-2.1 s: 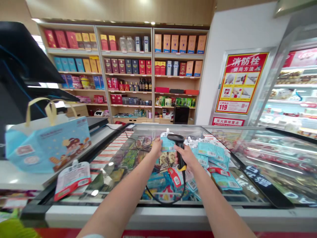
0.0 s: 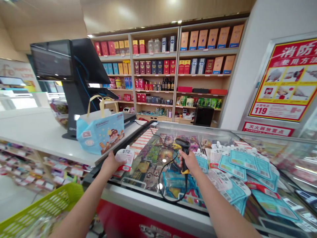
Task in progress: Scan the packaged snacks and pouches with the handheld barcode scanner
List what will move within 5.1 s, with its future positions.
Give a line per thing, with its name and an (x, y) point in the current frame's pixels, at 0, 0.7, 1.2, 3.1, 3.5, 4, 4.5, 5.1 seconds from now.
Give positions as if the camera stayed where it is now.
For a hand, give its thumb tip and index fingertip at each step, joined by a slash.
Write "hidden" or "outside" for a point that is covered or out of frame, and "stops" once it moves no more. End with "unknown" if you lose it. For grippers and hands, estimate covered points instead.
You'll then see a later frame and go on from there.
black and yellow barcode scanner: (184, 150) (181, 152) (179, 153) (250, 156) (227, 154) (211, 161) (221, 157) (217, 156)
red and white spouted pouch: (124, 159) (161, 137) (159, 136) hidden (214, 156) stops
left hand: (126, 158)/(118, 154) (157, 137)/(157, 135) (155, 137)/(156, 136) unknown
right hand: (177, 150)/(182, 154) (175, 152)/(178, 154) (172, 155)/(176, 157) (237, 152)/(242, 156) (219, 149)/(222, 154) (207, 157)/(208, 161) (214, 154)/(214, 157) (211, 153)/(211, 156)

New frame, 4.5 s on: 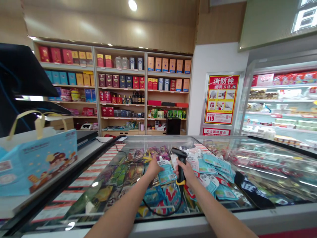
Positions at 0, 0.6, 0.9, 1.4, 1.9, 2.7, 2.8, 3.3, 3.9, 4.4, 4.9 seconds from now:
black and yellow barcode scanner: (181, 161) (179, 161) (180, 160) (181, 162) (182, 158) (186, 148) (182, 145) (181, 157) (180, 160) stops
blue spouted pouch: (166, 171) (167, 166) (166, 164) (166, 162) (166, 156) (162, 147) (159, 145) (164, 148) (160, 147) stops
left hand: (164, 169)/(158, 155) (166, 172)/(164, 159) (165, 161)/(164, 161) (166, 165)/(164, 161) (165, 160)/(163, 158) (159, 147)/(161, 147) (157, 147)/(158, 147) (160, 148)/(162, 149) (156, 148)/(158, 147) stops
right hand: (175, 159)/(177, 162) (174, 159)/(176, 162) (174, 159)/(176, 161) (176, 160)/(176, 164) (177, 157)/(178, 160) (180, 148)/(183, 149) (177, 145)/(178, 147) (175, 158)/(179, 161) (174, 164)/(180, 167) stops

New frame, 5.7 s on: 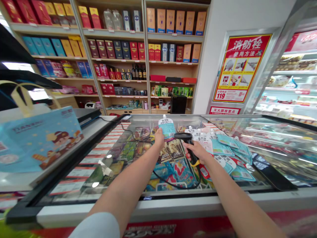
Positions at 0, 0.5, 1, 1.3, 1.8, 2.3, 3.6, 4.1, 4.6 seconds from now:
black and yellow barcode scanner: (187, 141) (152, 141) (121, 147) (126, 144) (175, 136) (195, 136) (188, 141) (148, 139) (120, 143)
blue spouted pouch: (167, 128) (130, 134) (110, 142) (97, 148) (93, 148) (93, 148) (93, 148) (93, 148) hidden
red and white spouted pouch: (188, 144) (188, 144) (188, 144) (188, 144) (188, 144) (182, 134) (166, 130) (122, 135) (94, 148)
left hand: (161, 127)/(164, 126) (124, 132)/(127, 132) unknown
right hand: (180, 144)/(186, 147) (145, 143)/(151, 145) (111, 153)/(119, 153) (117, 149)/(124, 151) (167, 137)/(172, 141) (188, 136)/(191, 140) (182, 143)/(187, 147) (141, 141)/(146, 143) (111, 146)/(118, 148)

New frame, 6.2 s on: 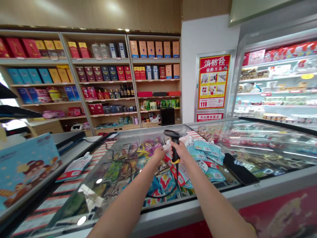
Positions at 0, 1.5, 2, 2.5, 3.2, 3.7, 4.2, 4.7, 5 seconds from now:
black and yellow barcode scanner: (174, 141) (164, 150) (138, 152) (109, 162) (144, 149) (178, 142) (180, 143) (173, 149) (171, 150)
red and white spouted pouch: (167, 149) (149, 143) (121, 148) (105, 155) (79, 167) stops
blue spouted pouch: hidden hidden hidden hidden hidden hidden (170, 147) (154, 141) (152, 141)
left hand: (168, 150)/(165, 152) (143, 144)/(144, 147) (113, 147)/(115, 150) unknown
right hand: (168, 141)/(172, 145) (158, 153)/(162, 155) (132, 154)/(136, 158) (100, 166)/(108, 168) (137, 150)/(143, 152) (171, 141)/(175, 146) (174, 142)/(177, 147) (167, 149)/(170, 151) (165, 153)/(169, 156)

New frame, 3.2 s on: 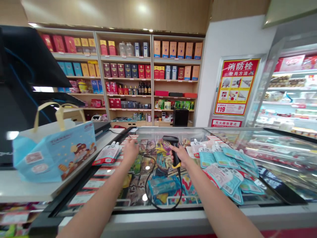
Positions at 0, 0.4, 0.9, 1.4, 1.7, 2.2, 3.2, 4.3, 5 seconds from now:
black and yellow barcode scanner: (174, 145) (208, 144) (210, 146) (202, 150) (199, 151) (198, 151) (159, 152) (207, 143) (205, 145)
blue spouted pouch: hidden hidden (194, 148) (178, 140) (176, 139) (176, 139) hidden (129, 155) (129, 155)
red and white spouted pouch: hidden hidden hidden hidden hidden hidden (200, 151) (200, 145) (186, 138)
left hand: (137, 145)/(138, 143) (196, 154)/(192, 153) (197, 157)/(197, 158) (170, 141)/(171, 142) stops
right hand: (167, 146)/(171, 149) (201, 142)/(204, 147) (203, 143)/(206, 149) (197, 149)/(198, 152) (194, 153)/(197, 156) (194, 154)/(197, 158) (154, 155)/(158, 157) (200, 141)/(203, 145) (199, 145)/(201, 148)

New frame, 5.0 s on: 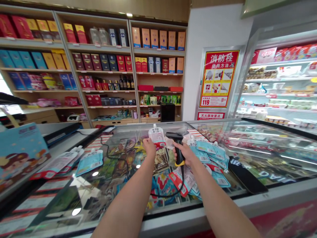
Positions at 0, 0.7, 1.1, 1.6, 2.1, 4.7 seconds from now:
black and yellow barcode scanner: (177, 143) (173, 147) (170, 147) (125, 154) (115, 156) (168, 149)
red and white spouted pouch: (157, 137) (153, 137) (149, 137) (88, 153) (75, 159) (79, 162)
left hand: (149, 139)/(150, 140) (146, 139)/(147, 141) (143, 139)/(145, 140) (88, 152)/(89, 154) (101, 159)/(99, 153) unknown
right hand: (171, 143)/(174, 146) (167, 149)/(171, 152) (164, 149)/(168, 151) (117, 157)/(124, 159) (105, 160)/(113, 160) (161, 152)/(167, 154)

